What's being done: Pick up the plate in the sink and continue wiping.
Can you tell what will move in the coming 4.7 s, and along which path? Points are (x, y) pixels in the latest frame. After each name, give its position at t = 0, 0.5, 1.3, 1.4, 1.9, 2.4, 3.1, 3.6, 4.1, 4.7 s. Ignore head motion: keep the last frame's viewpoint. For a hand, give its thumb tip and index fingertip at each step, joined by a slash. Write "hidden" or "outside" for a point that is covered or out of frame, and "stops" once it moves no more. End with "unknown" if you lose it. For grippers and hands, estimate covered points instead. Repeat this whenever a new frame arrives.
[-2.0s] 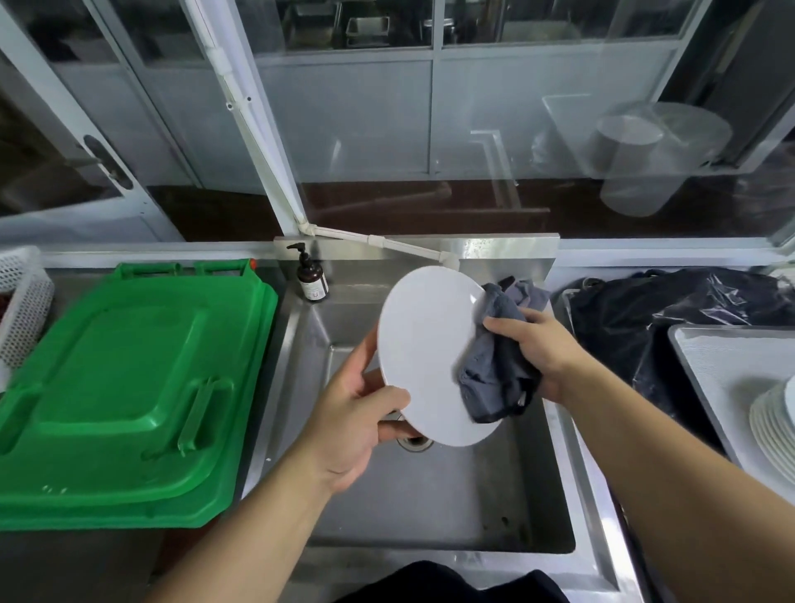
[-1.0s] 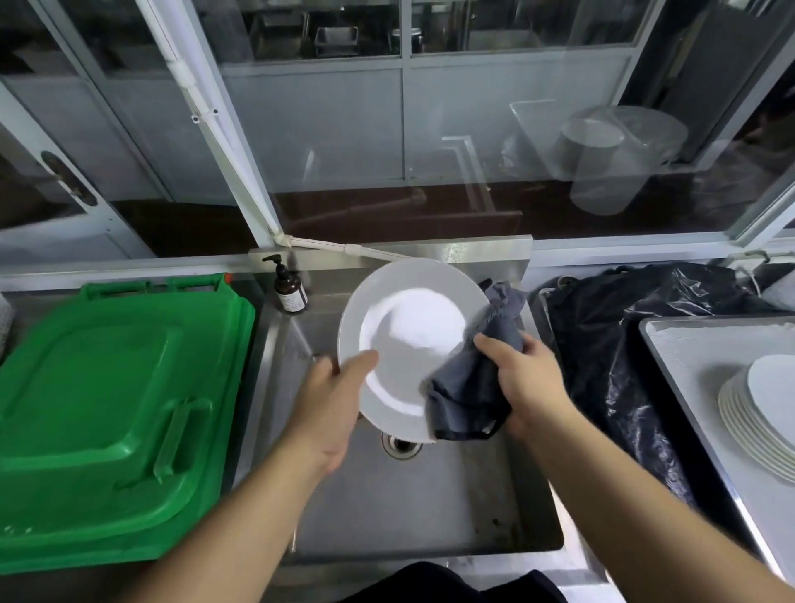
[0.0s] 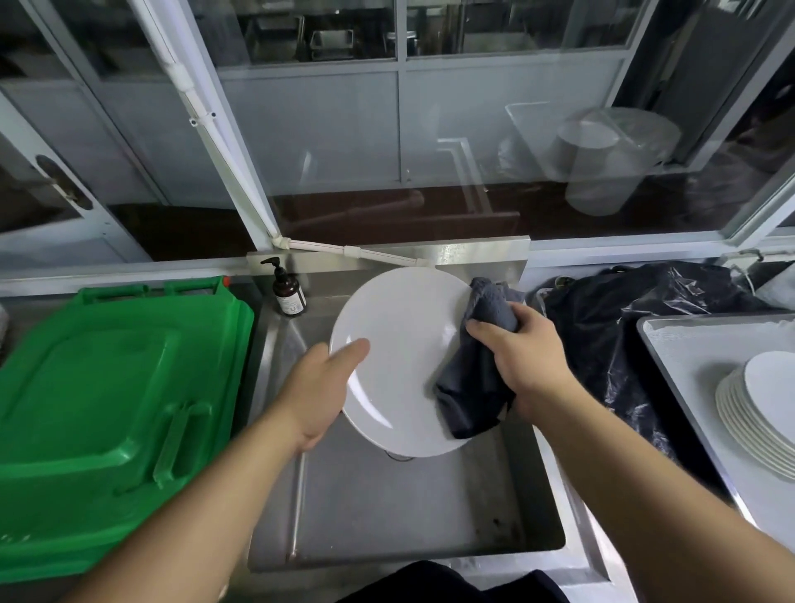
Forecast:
white round plate: (416, 362) (424, 343) (434, 332) (436, 333) (438, 324) (430, 363) (447, 347) (457, 320) (474, 370) (467, 355)
gray and purple cloth: (478, 367) (466, 381) (475, 375) (484, 372) (479, 369) (499, 364) (510, 365) (479, 375) (462, 329) (489, 390)
left hand: (367, 345)/(366, 349) (394, 366)/(407, 356) (398, 351)/(414, 343) (398, 352)/(413, 350) (388, 333)/(406, 337) (380, 343)/(378, 342) (390, 362)/(395, 357) (438, 376)/(442, 332) (456, 382)/(454, 333) (441, 409)/(483, 340)
right hand: (466, 322)/(474, 314) (477, 342)/(482, 342) (488, 336)/(491, 334) (493, 330)/(497, 328) (497, 322)/(501, 326) (486, 322)/(492, 302) (505, 319)/(512, 307) (498, 339)/(504, 339) (444, 327)/(453, 282) (483, 309)/(459, 331)

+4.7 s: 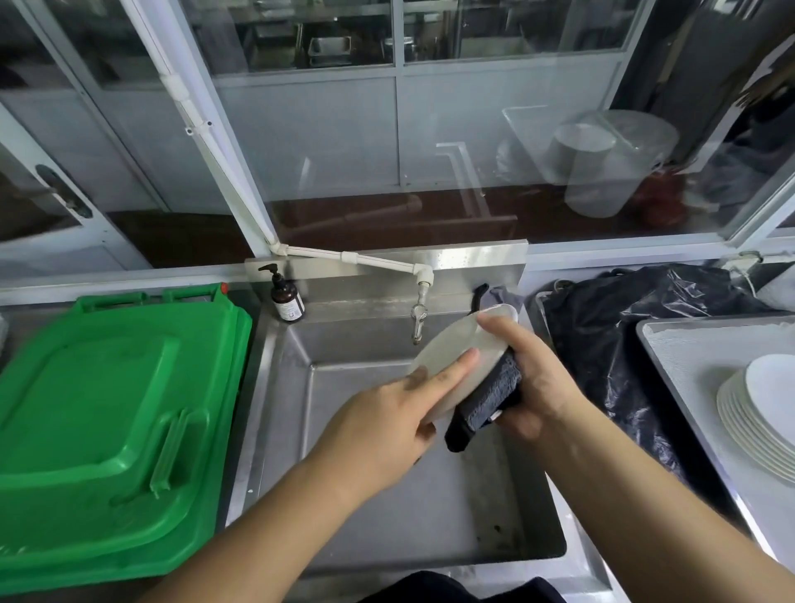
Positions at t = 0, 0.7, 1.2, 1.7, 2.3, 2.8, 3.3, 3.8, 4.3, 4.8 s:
white round plate: (462, 363) (437, 359) (415, 368) (428, 366) (427, 374) (420, 350) (422, 361) (420, 379) (418, 359) (424, 372)
gray and purple cloth: (484, 398) (512, 418) (517, 375) (506, 367) (511, 373) (482, 374) (499, 358) (498, 389) (481, 379) (501, 362)
left hand: (436, 417)/(476, 348) (377, 352)/(397, 349) (359, 361)/(372, 347) (389, 371)/(395, 347) (365, 343)/(387, 339) (392, 358)/(396, 345) (355, 331)/(372, 325) (355, 361)/(380, 351) (370, 359)/(390, 351) (350, 327)/(370, 327)
right hand: (477, 316)/(455, 338) (490, 339)/(465, 339) (515, 347)/(499, 342) (499, 331)/(482, 331) (497, 340)/(475, 339) (478, 340)/(461, 341) (489, 325)/(471, 325) (487, 350)/(471, 347) (481, 345)/(463, 342) (492, 330)/(477, 328)

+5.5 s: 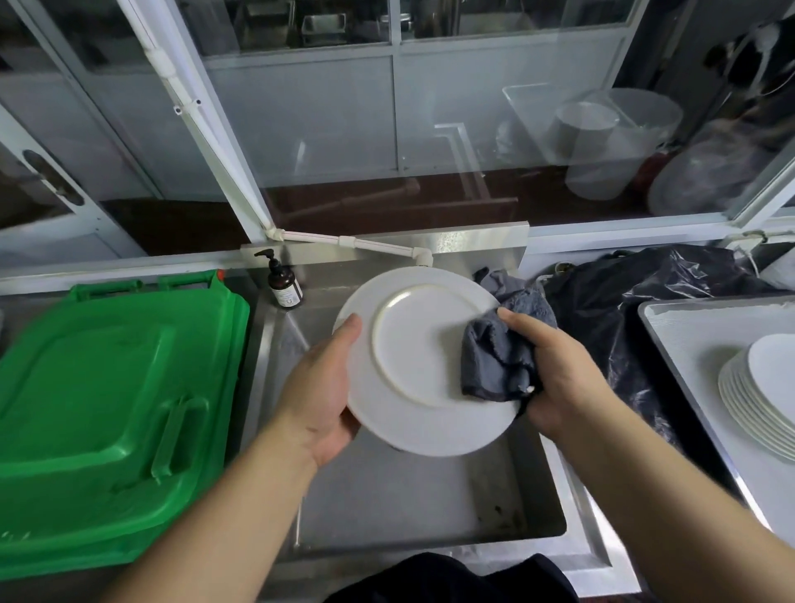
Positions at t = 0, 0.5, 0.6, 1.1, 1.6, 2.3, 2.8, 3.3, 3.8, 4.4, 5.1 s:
white round plate: (426, 361) (425, 365) (428, 371) (430, 347) (438, 342) (447, 375) (447, 360) (427, 367) (444, 372) (444, 341) (451, 348)
gray and purple cloth: (503, 351) (499, 371) (507, 362) (497, 364) (507, 340) (432, 372) (468, 339) (436, 405) (441, 363) (455, 389) (505, 393)
left hand: (356, 317)/(376, 317) (358, 340)/(385, 333) (352, 322)/(381, 322) (381, 350)/(398, 342) (382, 347)/(400, 328) (419, 376)/(448, 359) (435, 374)/(463, 368) (419, 370)/(437, 363) (423, 378)/(447, 370) (435, 394)/(451, 401) (440, 414)/(464, 362)
right hand: (494, 318)/(485, 315) (494, 339)/(475, 336) (498, 329)/(484, 321) (493, 332)/(471, 332) (502, 315)/(504, 305) (411, 361)/(406, 314) (467, 281)/(451, 292) (441, 372)/(442, 336) (413, 340)/(410, 294) (453, 312)/(433, 337) (495, 348)/(508, 348)

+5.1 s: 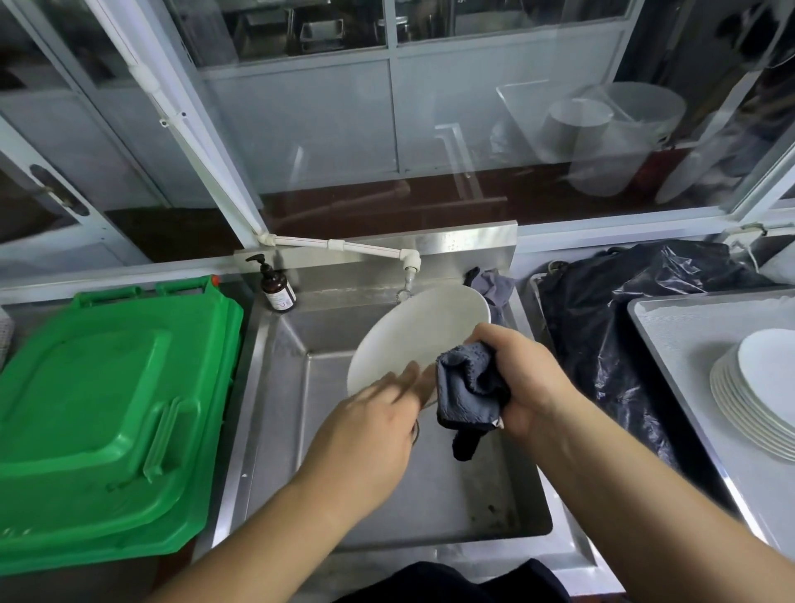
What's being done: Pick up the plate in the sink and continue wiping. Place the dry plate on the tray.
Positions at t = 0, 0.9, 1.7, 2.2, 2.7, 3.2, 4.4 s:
white round plate: (419, 348) (419, 370) (450, 422) (485, 482) outside outside hidden
gray and purple cloth: (471, 392) (494, 416) (525, 427) (570, 566) outside hidden hidden
left hand: (408, 412)/(432, 362) (364, 389)/(369, 363) (381, 414)/(394, 395) (417, 445)/(437, 446) (605, 594)/outside outside outside
right hand: (461, 347)/(473, 347) (481, 379)/(489, 372) (511, 398)/(518, 386) (555, 520)/(576, 498) outside unknown

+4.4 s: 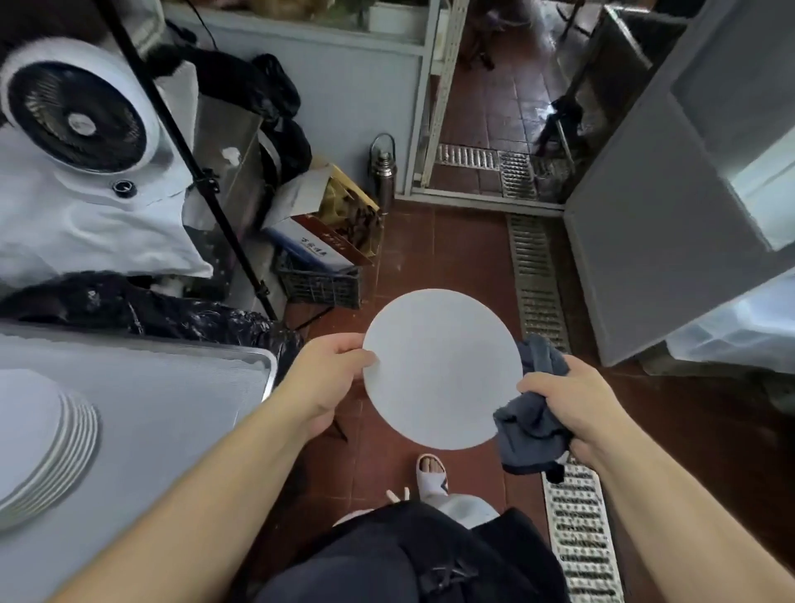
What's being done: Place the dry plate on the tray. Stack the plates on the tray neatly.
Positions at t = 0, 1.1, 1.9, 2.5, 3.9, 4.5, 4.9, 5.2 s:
white round plate: (443, 369) (166, 405) outside outside stops
gray and purple cloth: (534, 416) (251, 338) (91, 362) (80, 380) (94, 380) (106, 547) outside outside
left hand: (370, 362)/(393, 351) (109, 493)/(98, 467) outside outside outside outside outside outside
right hand: (520, 386)/(520, 373) (212, 333)/(215, 325) (41, 363)/(37, 349) (32, 365)/(22, 358) (41, 379)/(32, 368) (38, 577)/(31, 597) outside outside

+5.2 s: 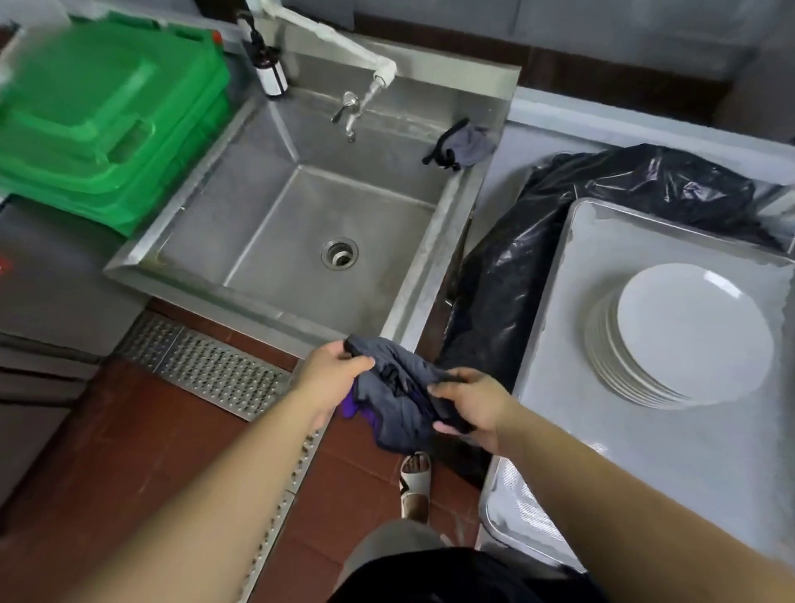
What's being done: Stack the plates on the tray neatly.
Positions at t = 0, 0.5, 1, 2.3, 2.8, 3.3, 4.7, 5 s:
white round plate: (694, 332) (694, 332) (694, 332) (694, 332) (681, 332) (676, 334) (688, 475) (589, 547)
gray and purple cloth: (395, 393) (378, 370) (391, 373) (356, 355) stops
stack of white plates: (671, 342) (671, 342) (671, 342) (671, 342) (667, 341) (665, 341) (673, 481) (581, 554)
left hand: (370, 364)/(370, 352) (343, 344)/(344, 331) (361, 347)/(362, 332) (609, 316)/(582, 326) (626, 293)/(616, 307) (636, 306)/(620, 312) (626, 459)/(597, 450) (522, 563)/(500, 537)
right hand: (426, 390)/(430, 385) (413, 356)/(426, 346) (463, 349)/(479, 340) outside/(766, 395) (740, 336)/(704, 354) (716, 337)/(694, 351) (755, 473)/(719, 451) (649, 538)/(616, 488)

